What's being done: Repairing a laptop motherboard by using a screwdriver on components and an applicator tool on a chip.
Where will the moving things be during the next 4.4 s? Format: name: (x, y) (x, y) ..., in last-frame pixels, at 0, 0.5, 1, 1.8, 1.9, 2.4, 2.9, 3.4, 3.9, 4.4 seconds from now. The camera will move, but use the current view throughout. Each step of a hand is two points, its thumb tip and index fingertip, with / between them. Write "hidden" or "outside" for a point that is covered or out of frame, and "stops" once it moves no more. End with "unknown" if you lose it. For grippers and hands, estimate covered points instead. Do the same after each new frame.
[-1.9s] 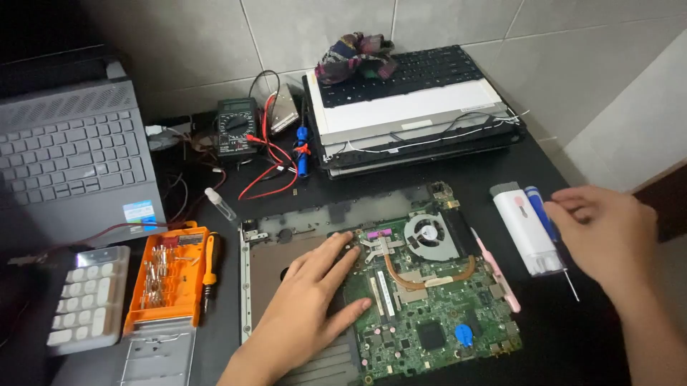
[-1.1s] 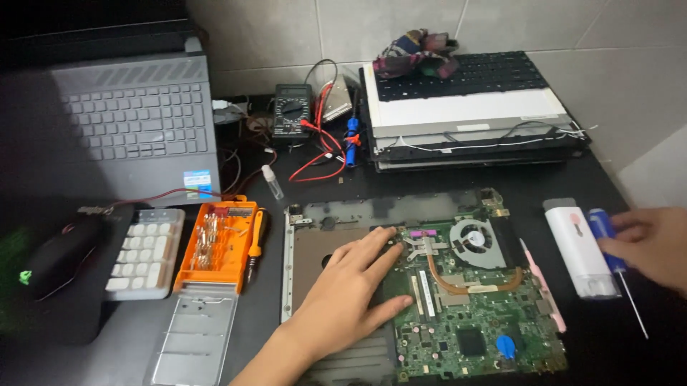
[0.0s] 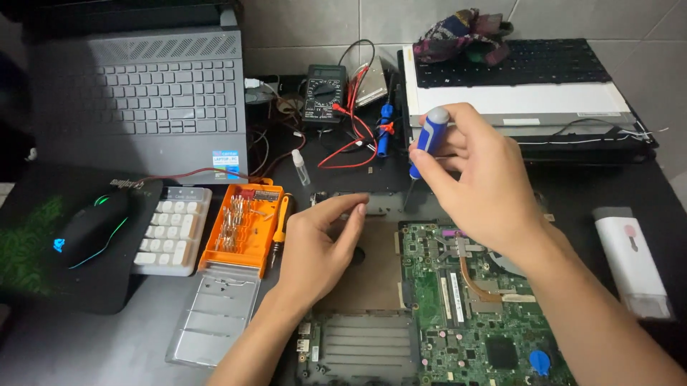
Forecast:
blue and grey screwdriver: (423, 148) (418, 144) (387, 128) (380, 132) (375, 135) (366, 136) (365, 139) (360, 138) (334, 132) (324, 138)
tiny screw: hidden hidden (358, 208) (352, 209) (351, 209) (345, 208) (344, 209) (347, 206) hidden hidden
left hand: (362, 209)/(370, 201) (356, 206)/(365, 198) (359, 220)/(360, 196) (357, 215)/(361, 211) (354, 214)/(360, 211) (352, 213)/(357, 210) (351, 214)/(355, 210) (351, 213)/(354, 208) (345, 202)/(345, 199) (341, 186)/(345, 189)
right hand: (415, 155)/(422, 134) (410, 149)/(415, 130) (377, 133)/(386, 101) (372, 139)/(378, 105) (368, 143)/(374, 109) (354, 151)/(365, 112) (353, 155)/(366, 115) (348, 156)/(357, 122) (322, 145)/(327, 116) (315, 150)/(318, 126)

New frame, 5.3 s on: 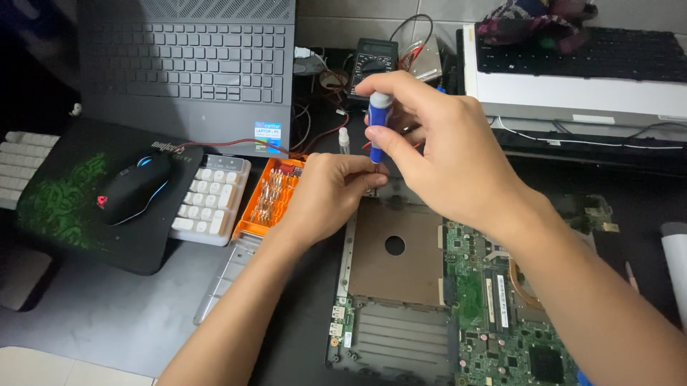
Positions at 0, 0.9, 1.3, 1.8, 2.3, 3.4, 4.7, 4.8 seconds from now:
blue and grey screwdriver: (378, 129) (380, 127) (378, 128) (377, 131) (370, 146) (376, 139) stops
right hand: (372, 133)/(359, 97) (372, 135)/(359, 99) (371, 137)/(358, 101) (368, 128)/(348, 90) (368, 125)/(340, 101) (343, 139)/(400, 134) (365, 152)/(380, 138) (352, 154)/(397, 137)

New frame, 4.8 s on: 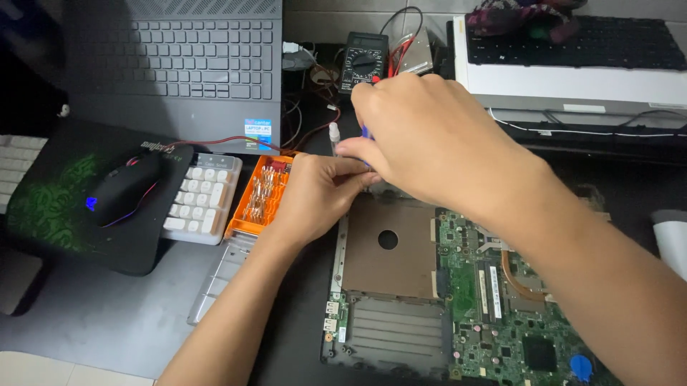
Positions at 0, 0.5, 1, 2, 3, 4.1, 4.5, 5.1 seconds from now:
blue and grey screwdriver: (367, 134) (364, 142) (361, 149) hidden hidden (452, 141) (444, 146) (448, 139)
left hand: (379, 174)/(375, 179) (372, 176)/(377, 178) (372, 176)/(375, 184) (370, 176)/(372, 187) (359, 178)/(346, 196) (381, 168)/(379, 172) (380, 170)/(378, 178) (381, 182)/(384, 174)
right hand: (342, 148)/(387, 130) (334, 152)/(373, 131) (356, 165)/(363, 141) (362, 161)/(366, 152) (378, 157)/(383, 160) (436, 148)/(442, 135) (429, 154)/(437, 143) (435, 148)/(440, 134)

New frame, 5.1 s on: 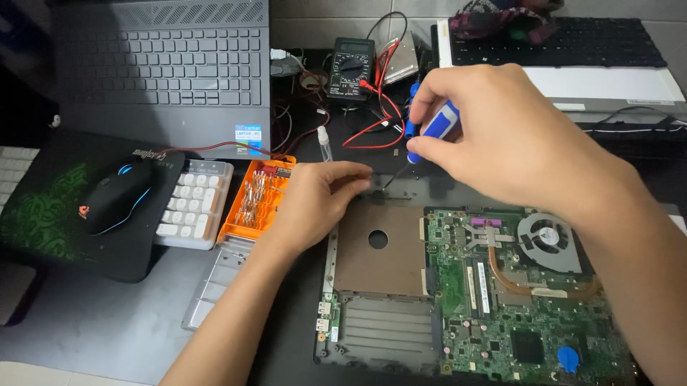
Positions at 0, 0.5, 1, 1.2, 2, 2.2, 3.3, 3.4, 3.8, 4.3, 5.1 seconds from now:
blue and grey screwdriver: (428, 138) (424, 134) (423, 134) (423, 138) (410, 149) (421, 136) (436, 121) (436, 121) (436, 122) (424, 127) (420, 116)
tiny screw: (382, 191) (378, 186) (378, 186) hidden hidden hidden (376, 176) stops
left hand: (369, 182)/(372, 175) (381, 195)/(380, 182) (376, 193)/(376, 192) (367, 182)/(369, 181) (364, 182)/(369, 179) (366, 187)/(372, 176) (374, 184)/(379, 190) (375, 182)/(379, 190) (372, 181)/(376, 188) (374, 184)/(376, 189) (372, 182)/(373, 169)
right hand: (417, 147)/(421, 134) (411, 143)/(412, 132) (411, 145)/(410, 132) (411, 148)/(408, 135) (397, 158)/(399, 143) (408, 147)/(406, 130) (418, 136)/(424, 118) (419, 135)/(425, 117) (418, 137)/(424, 119) (402, 141)/(416, 117) (393, 137)/(411, 100)

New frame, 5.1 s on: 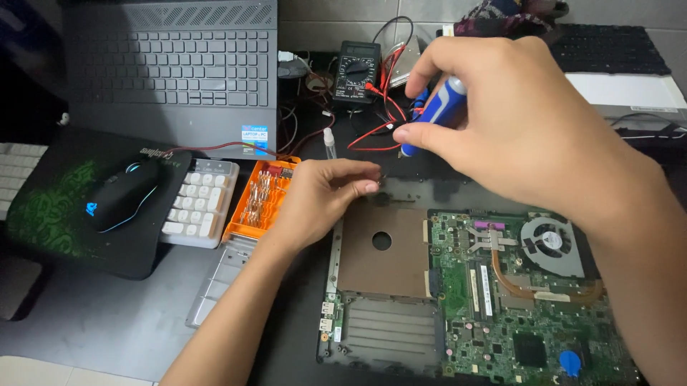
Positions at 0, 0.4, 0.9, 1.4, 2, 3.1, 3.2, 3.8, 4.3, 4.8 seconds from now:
blue and grey screwdriver: (427, 120) (376, 121) (356, 126) (356, 128) (353, 130) (344, 129) (340, 132) (343, 139) (346, 150) (347, 160)
left hand: (377, 185)/(378, 171) (367, 172)/(369, 163) (359, 172)/(362, 167) (360, 173)/(363, 167) (365, 174)/(364, 170) (364, 171)/(353, 184) (357, 171)/(344, 188) (357, 169)/(351, 188) (360, 172)/(346, 190) (360, 170)/(340, 194)
right hand: (400, 140)/(419, 104) (351, 137)/(366, 108) (342, 138)/(346, 111) (339, 138)/(347, 115) (334, 142)/(345, 117) (322, 140)/(337, 119) (320, 144)/(347, 124) (330, 135)/(320, 123) (345, 155)/(340, 147) (342, 150)/(338, 132)

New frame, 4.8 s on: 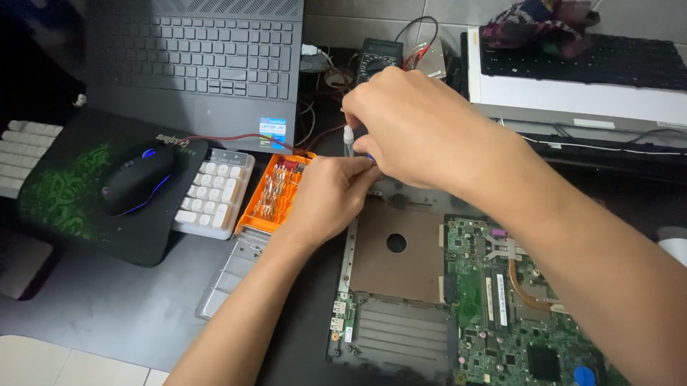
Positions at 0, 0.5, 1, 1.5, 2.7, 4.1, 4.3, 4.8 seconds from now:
blue and grey screwdriver: (371, 158) (373, 161) hidden hidden hidden (474, 150) (471, 150) (465, 143)
left hand: (381, 169)/(359, 192) (383, 179)/(373, 188) (380, 187)/(382, 179) (377, 187)/(361, 191) (371, 189)/(381, 178) (377, 174)/(382, 171) (371, 173)/(380, 170) (393, 192)/(399, 176)
right hand: (367, 147)/(364, 129) (378, 146)/(364, 127) (377, 146)/(388, 141) (401, 150)/(388, 148) (381, 150)/(398, 151) (462, 161)/(467, 152) (459, 162)/(463, 152) (453, 154)/(461, 149)

